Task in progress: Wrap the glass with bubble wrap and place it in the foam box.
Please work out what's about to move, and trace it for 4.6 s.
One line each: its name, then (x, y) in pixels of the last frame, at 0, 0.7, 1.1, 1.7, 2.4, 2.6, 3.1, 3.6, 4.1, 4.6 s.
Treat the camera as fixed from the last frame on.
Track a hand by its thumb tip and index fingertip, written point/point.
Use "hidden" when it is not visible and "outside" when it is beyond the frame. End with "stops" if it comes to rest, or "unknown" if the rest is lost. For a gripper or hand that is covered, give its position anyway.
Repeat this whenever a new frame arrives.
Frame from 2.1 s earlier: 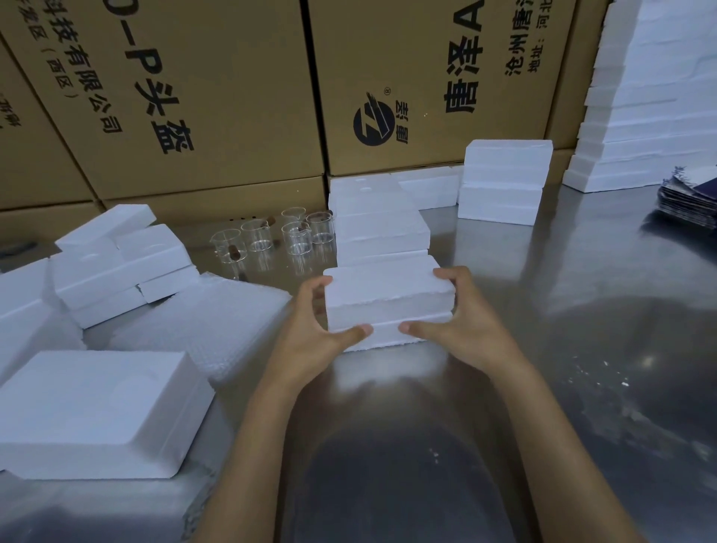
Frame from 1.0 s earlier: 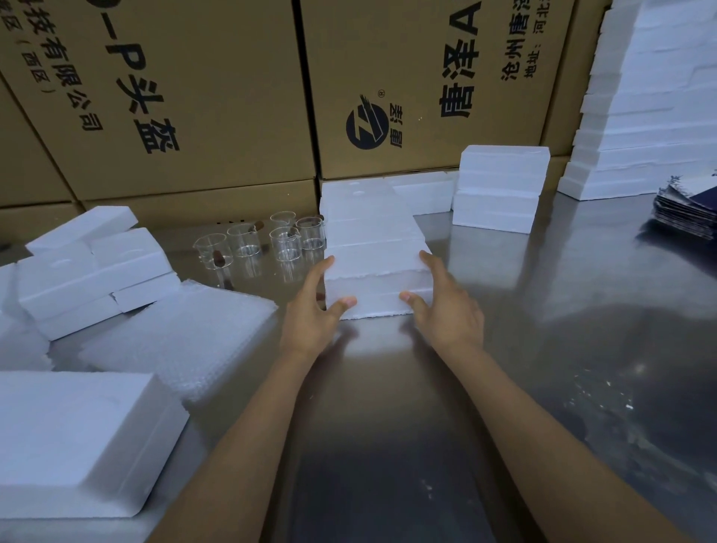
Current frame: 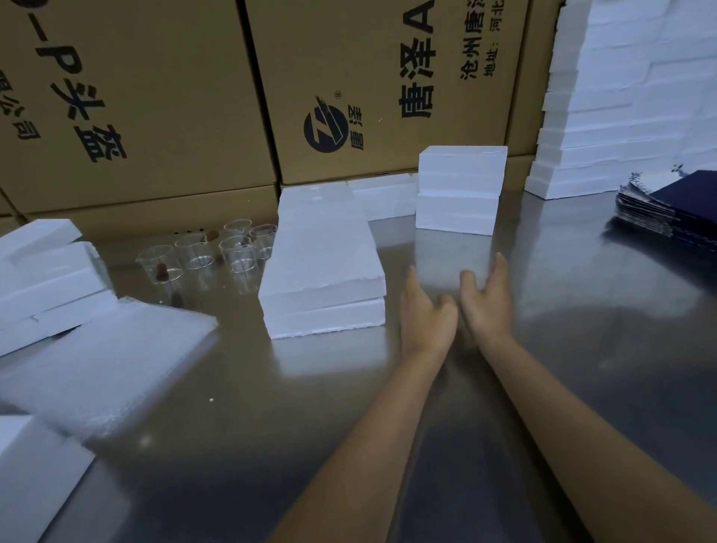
white foam box lid: (462, 170) (459, 173) (452, 180) (466, 230) (469, 257) (469, 257) (326, 255) (298, 329) (290, 267) (295, 256)
white foam box base: (457, 214) (456, 213) (450, 225) (462, 299) (463, 344) (463, 344) (333, 314) (308, 376) (317, 376) (317, 376)
left hand: (441, 295)/(407, 265) (429, 219)/(408, 203) (430, 236)/(408, 218) (433, 330)/(396, 286) (402, 351)/(364, 304) (408, 304)/(377, 251) (248, 340)/(225, 279) (242, 396)/(231, 345) (228, 312)/(214, 268) (199, 346)/(182, 303)
right hand: (468, 272)/(497, 253) (476, 224)/(491, 213) (474, 236)/(480, 223) (496, 311)/(503, 292) (509, 332)/(562, 309) (520, 305)/(555, 261) (396, 327)/(412, 265) (344, 385)/(351, 340) (349, 316)/(369, 287) (318, 305)/(340, 252)

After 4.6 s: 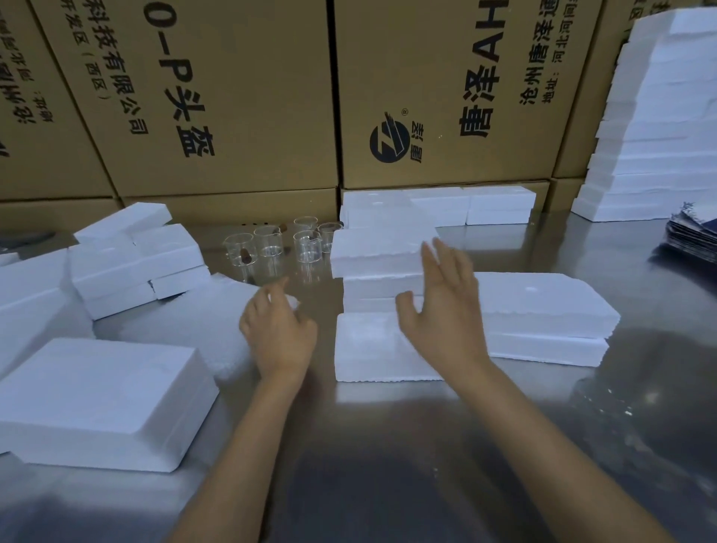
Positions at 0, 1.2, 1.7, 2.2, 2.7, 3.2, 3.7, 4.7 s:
glass cup with wooden handle: (241, 250) (241, 249) (256, 224) (430, 287) (404, 291) (391, 296) (395, 291) (412, 291)
left hand: (294, 316)/(281, 280) (267, 257)/(251, 259) (257, 222)/(268, 214) (434, 285)/(439, 271) (405, 313)/(392, 263) (387, 317)/(377, 267) (395, 312)/(379, 263) (413, 319)/(399, 269)
right hand: (407, 289)/(426, 247) (353, 329)/(355, 307) (367, 320)/(360, 304) (407, 305)/(429, 270) (431, 283)/(389, 295) (368, 320)/(413, 289) (404, 302)/(386, 291) (438, 286)/(387, 299)

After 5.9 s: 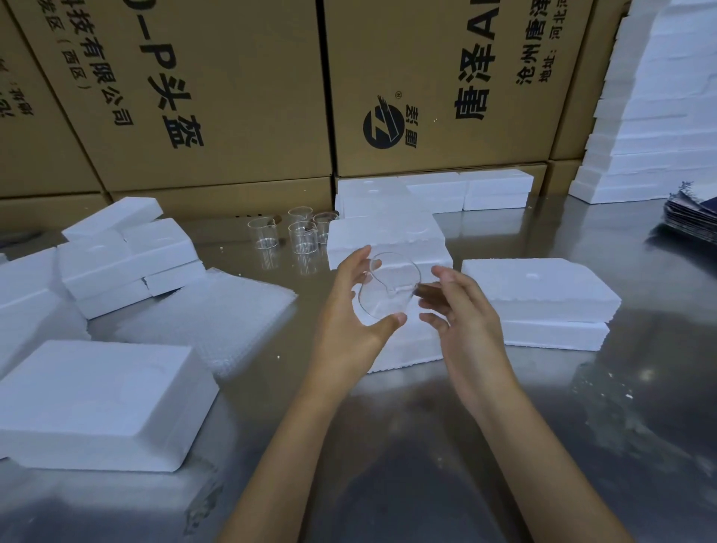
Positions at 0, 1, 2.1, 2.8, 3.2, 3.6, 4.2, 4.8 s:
glass cup with wooden handle: (390, 287) (391, 286) (409, 273) (378, 270) (361, 302) (356, 314) (360, 309) (368, 296)
bubble wrap sheet: (211, 316) (211, 316) (211, 309) (310, 334) (317, 326) (324, 320) (354, 310) (382, 311)
left hand: (406, 314)/(375, 250) (415, 309)/(386, 256) (242, 323)/(237, 326) (313, 314)/(324, 317) (312, 300)/(320, 303) (320, 286)/(324, 301) (384, 328)/(388, 339) (342, 262)/(329, 243)
right hand: (441, 276)/(430, 271) (445, 272)/(428, 305) (433, 294)/(425, 300) (401, 297)/(390, 315) (379, 322)/(386, 336) (376, 325)/(383, 339) (387, 335)/(382, 346) (396, 325)/(388, 336)

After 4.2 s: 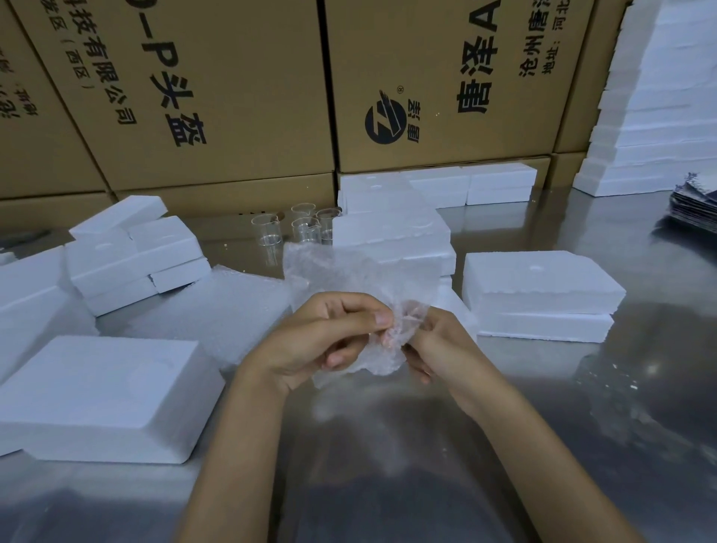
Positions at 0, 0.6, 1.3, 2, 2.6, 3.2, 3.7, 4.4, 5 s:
glass cup with wooden handle: (364, 302) (372, 289) (379, 275) (342, 275) (401, 321) (400, 366) (397, 367) (401, 372) (406, 363)
bubble wrap sheet: (358, 302) (386, 303) (406, 315) (380, 244) (411, 293) (403, 339) (398, 350) (403, 367) (418, 359)
left hand: (388, 320)/(392, 330) (345, 256)/(332, 237) (389, 269)/(390, 255) (340, 251)/(356, 254) (420, 348)/(407, 308) (402, 357)/(400, 326) (398, 361)/(389, 330) (380, 345)/(384, 367) (426, 388)/(412, 328)
right hand: (391, 328)/(387, 339) (399, 318)/(392, 329) (386, 351)/(401, 348) (385, 304)/(378, 295) (425, 283)/(424, 287) (408, 335)/(403, 317) (403, 343)/(406, 339) (415, 338)/(423, 361) (452, 334)/(474, 351)

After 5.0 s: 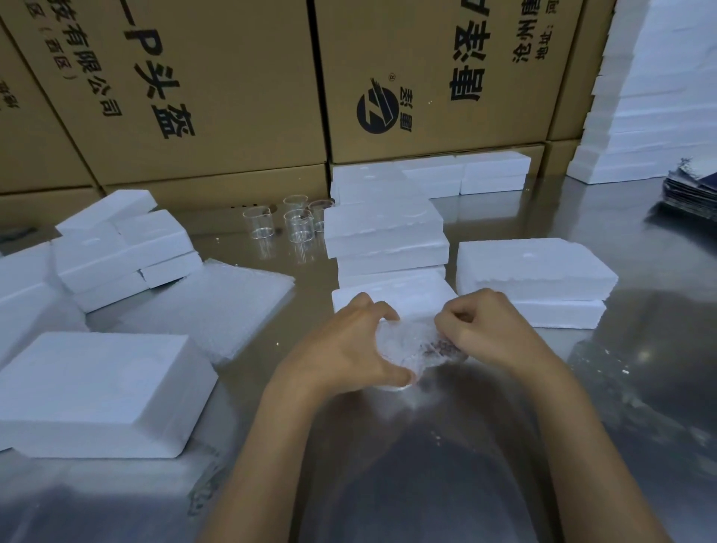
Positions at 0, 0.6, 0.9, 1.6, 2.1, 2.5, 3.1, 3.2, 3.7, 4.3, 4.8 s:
white foam box lid: (383, 226) (383, 226) (383, 226) (382, 224) (382, 268) (392, 287) (389, 292) (384, 291) (381, 289) (377, 284) (399, 223)
white foam box base: (398, 306) (398, 306) (398, 306) (398, 306) (398, 306) (398, 306) (389, 332) (383, 333) (380, 331) (381, 327) (402, 268)
glass cup with wooden handle: (399, 353) (366, 290) (371, 295) (367, 305) (367, 305) hidden hidden hidden hidden hidden hidden
bubble wrap sheet: (410, 348) (376, 288) (379, 293) (376, 303) (376, 303) hidden hidden hidden hidden hidden hidden
left hand: (419, 377)/(405, 318) (386, 303)/(357, 262) (385, 303)/(358, 269) (337, 258)/(314, 233) (319, 253)/(312, 241) (340, 284)/(338, 263) (334, 286)/(342, 269) (326, 285)/(337, 268) (321, 280)/(330, 276) (334, 274)/(332, 274) (344, 231)/(339, 213)
right hand: (445, 323)/(467, 339) (414, 290)/(411, 261) (408, 301)/(409, 274) (417, 248)/(450, 207) (439, 244)/(449, 240) (440, 261)/(450, 268) (436, 270)/(444, 276) (431, 272)/(440, 278) (414, 272)/(435, 269) (415, 263)/(428, 298) (449, 197)/(446, 235)

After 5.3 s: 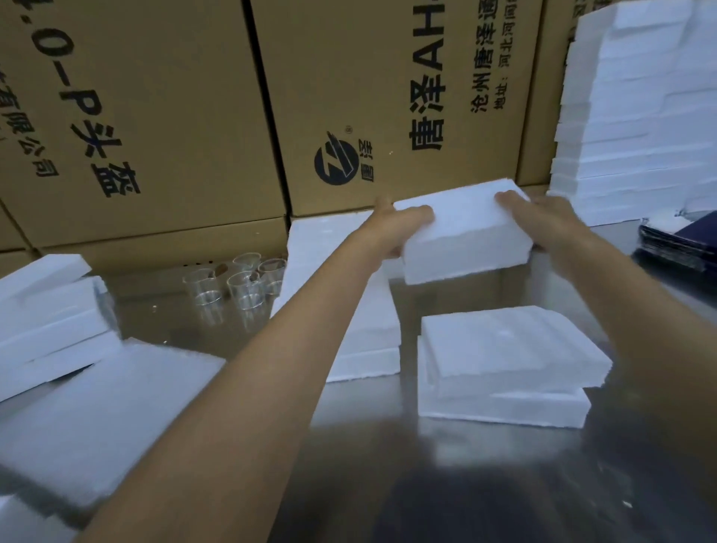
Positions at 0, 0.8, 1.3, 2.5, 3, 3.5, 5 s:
white foam box lid: (464, 219) (446, 265) stops
white foam box base: (467, 261) (451, 298) stops
white foam lid with cut corner: (512, 349) (512, 349) (485, 421) (339, 393) (319, 413) stops
white foam box base: (502, 401) (502, 401) (456, 498) (372, 538) stops
glass cup with wooden handle: (247, 290) (247, 290) (247, 290) (247, 290) (247, 290) (246, 289) (293, 338)
left hand: (429, 216)/(392, 204) (489, 294)/(469, 270) (463, 493)/(432, 363) (300, 414)/(297, 377) (241, 335)/(239, 321) (251, 300)/(243, 284) (262, 347)/(255, 316)
right hand: (497, 191)/(501, 211) (510, 281)/(534, 311) (471, 364)/(479, 393) (374, 388)/(400, 402) (369, 317)/(360, 324) (430, 327)/(417, 330) (254, 363)/(299, 322)

